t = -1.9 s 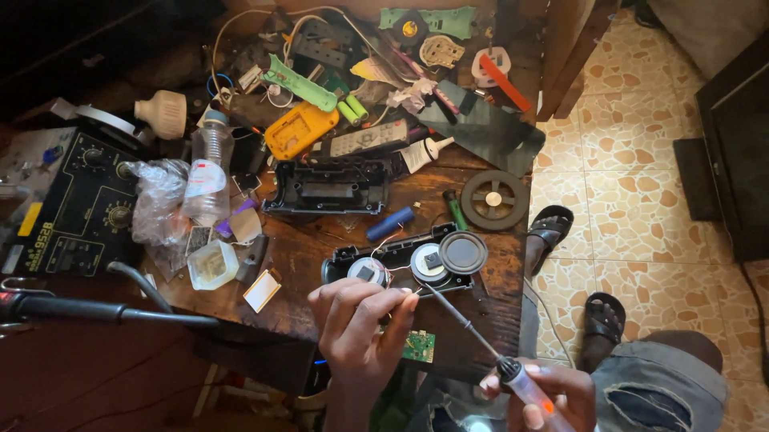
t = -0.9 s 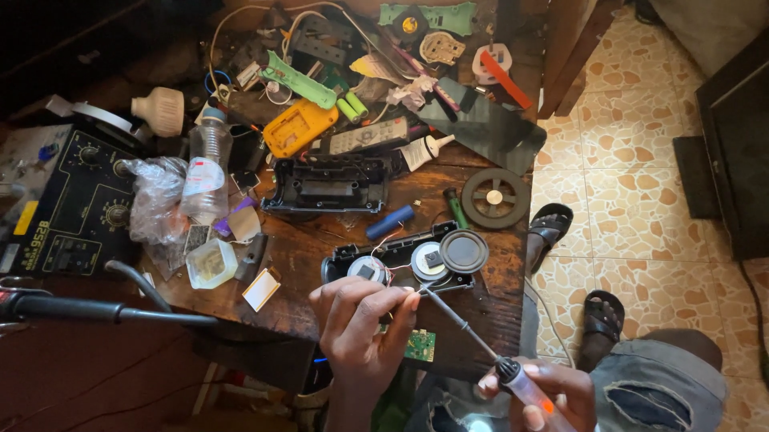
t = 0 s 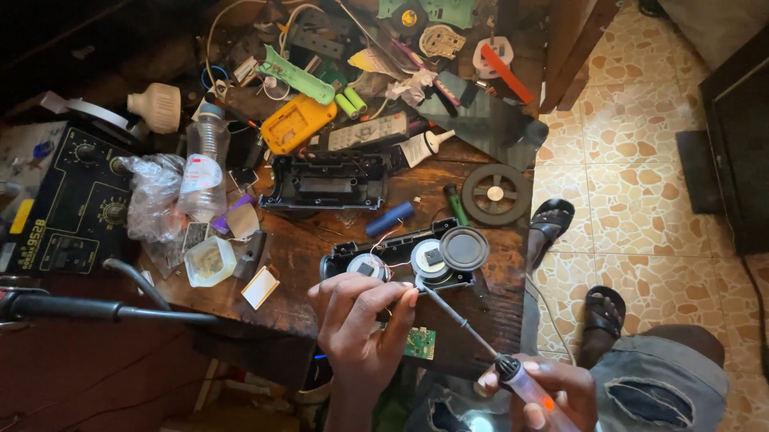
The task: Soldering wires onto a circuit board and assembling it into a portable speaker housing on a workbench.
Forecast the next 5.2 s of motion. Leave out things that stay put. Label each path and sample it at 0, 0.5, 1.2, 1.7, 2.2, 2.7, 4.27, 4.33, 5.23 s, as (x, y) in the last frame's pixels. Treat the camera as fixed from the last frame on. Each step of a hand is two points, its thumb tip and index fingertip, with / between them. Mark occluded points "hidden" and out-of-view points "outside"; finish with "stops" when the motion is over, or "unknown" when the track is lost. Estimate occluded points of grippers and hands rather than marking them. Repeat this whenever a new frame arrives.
soldering iron with translucent handle: (513, 373) (512, 373) (510, 373) (514, 375) (599, 388) (586, 411) (556, 425) (548, 421) (539, 416)
short thin wire: (415, 286) (414, 286) (412, 286) (407, 292) (413, 312) (433, 330) (459, 323) stops
left hand: (414, 292)/(405, 289) (411, 290)/(403, 287) (410, 291)/(401, 288) (404, 297)/(394, 296) (406, 317)/(405, 313) (426, 332)/(424, 332) (458, 329)/(450, 321) stops
right hand: (531, 404)/(531, 375) (529, 403)/(530, 373) (530, 408)/(530, 373) (535, 410)/(534, 372) (615, 415)/(627, 389) outside/(612, 408) outside/(567, 425) outside/(572, 417) outside/(555, 413)

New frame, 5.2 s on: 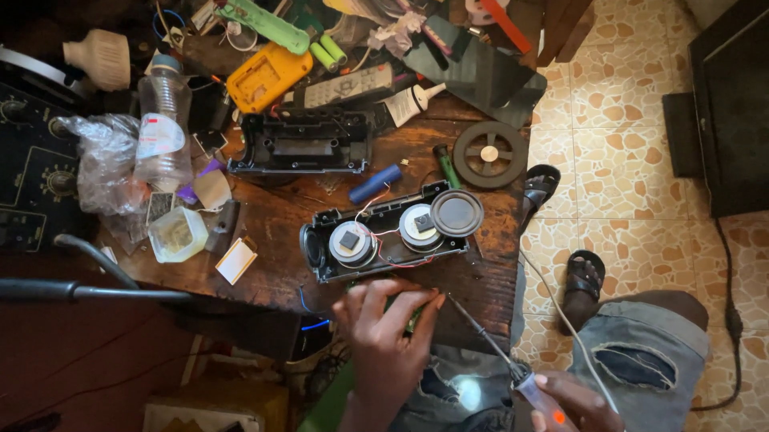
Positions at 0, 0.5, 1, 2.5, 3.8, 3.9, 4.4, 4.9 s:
soldering iron with translucent handle: (525, 382) (551, 382) hidden (551, 384) (538, 367) stops
left hand: (440, 298)/(433, 296) (393, 286)/(390, 268) (407, 281)/(407, 287) (425, 293)/(420, 303) (407, 289)/(407, 309) stops
right hand: (538, 410)/(542, 378) (561, 408)/(571, 377) unknown

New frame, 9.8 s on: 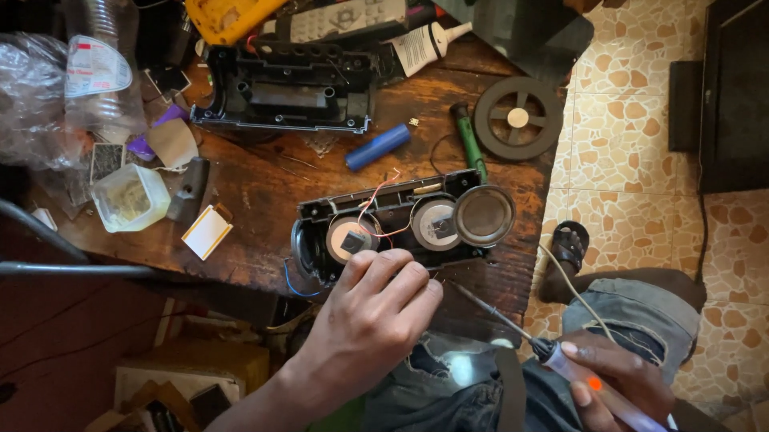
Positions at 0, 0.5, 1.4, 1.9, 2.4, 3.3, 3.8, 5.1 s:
left hand: (426, 278)/(423, 299) (429, 280)/(428, 291) (427, 276)/(429, 289) (430, 278)/(429, 288) (429, 277)/(429, 286) (431, 275)/(433, 282) (427, 267)/(429, 272) (422, 263)/(422, 284)
right hand: (580, 382)/(575, 343) (585, 379)/(579, 345) (586, 381)/(577, 340) (582, 375)/(574, 344) (584, 378)/(579, 343) (603, 386)/(594, 345) (598, 381)/(591, 343) (571, 369)/(570, 343)

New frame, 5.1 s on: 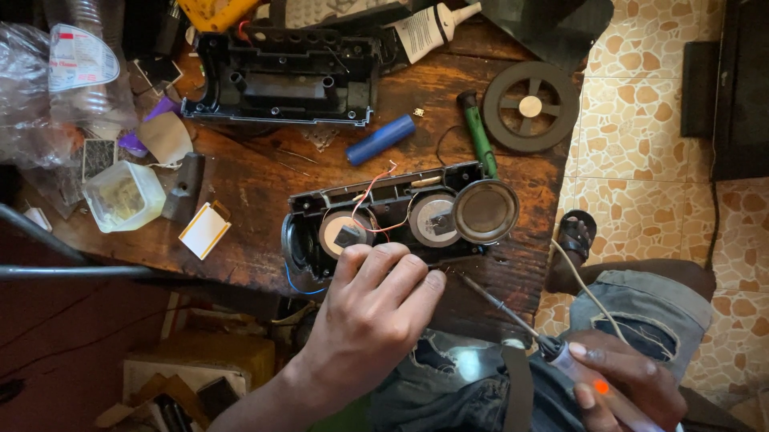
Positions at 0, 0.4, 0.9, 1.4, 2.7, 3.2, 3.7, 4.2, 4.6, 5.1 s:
right hand: (583, 374)/(582, 346) (585, 370)/(577, 357) (581, 370)/(574, 373) (584, 379)/(584, 355) (590, 376)/(586, 348) (589, 377)/(586, 353) (584, 378)/(584, 352) (584, 380)/(582, 351) (589, 371)/(583, 351) (594, 368)/(592, 349)

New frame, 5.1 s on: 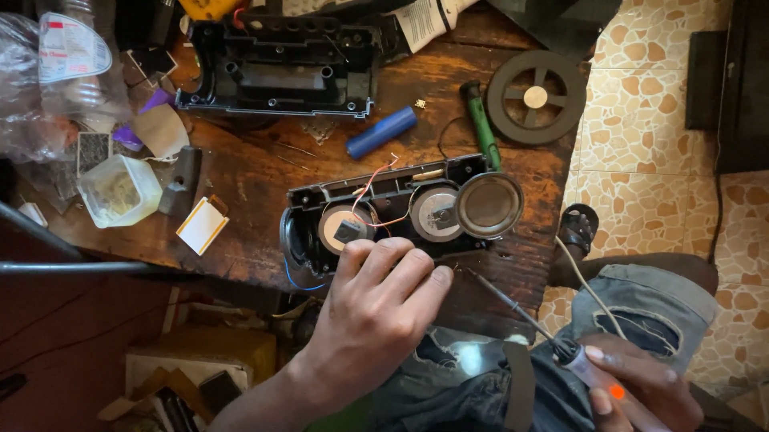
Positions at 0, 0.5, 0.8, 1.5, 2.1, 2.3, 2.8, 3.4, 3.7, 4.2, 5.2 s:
soldering iron with translucent handle: (572, 356) (566, 355) (569, 362) (648, 299) (579, 230) (575, 228) stops
black speaker housing with two drivers: (389, 216) (389, 216) (389, 216) (386, 209) (378, 191) stops
left hand: (432, 264)/(435, 282) (434, 264)/(437, 287) (434, 262)/(434, 288) (438, 262)/(425, 276) (410, 239)/(402, 262) (406, 238)/(399, 263) (408, 239)/(401, 262) (402, 236)/(399, 262) stops
right hand: (599, 366)/(597, 347) (597, 379)/(592, 349) (597, 393)/(595, 355) (692, 313)/(656, 280) (616, 204)/(593, 219) (609, 202)/(595, 214) (604, 197)/(579, 217) (609, 199)/(585, 215) (608, 201)/(582, 216) (605, 198)/(580, 215) (602, 195)/(583, 216)

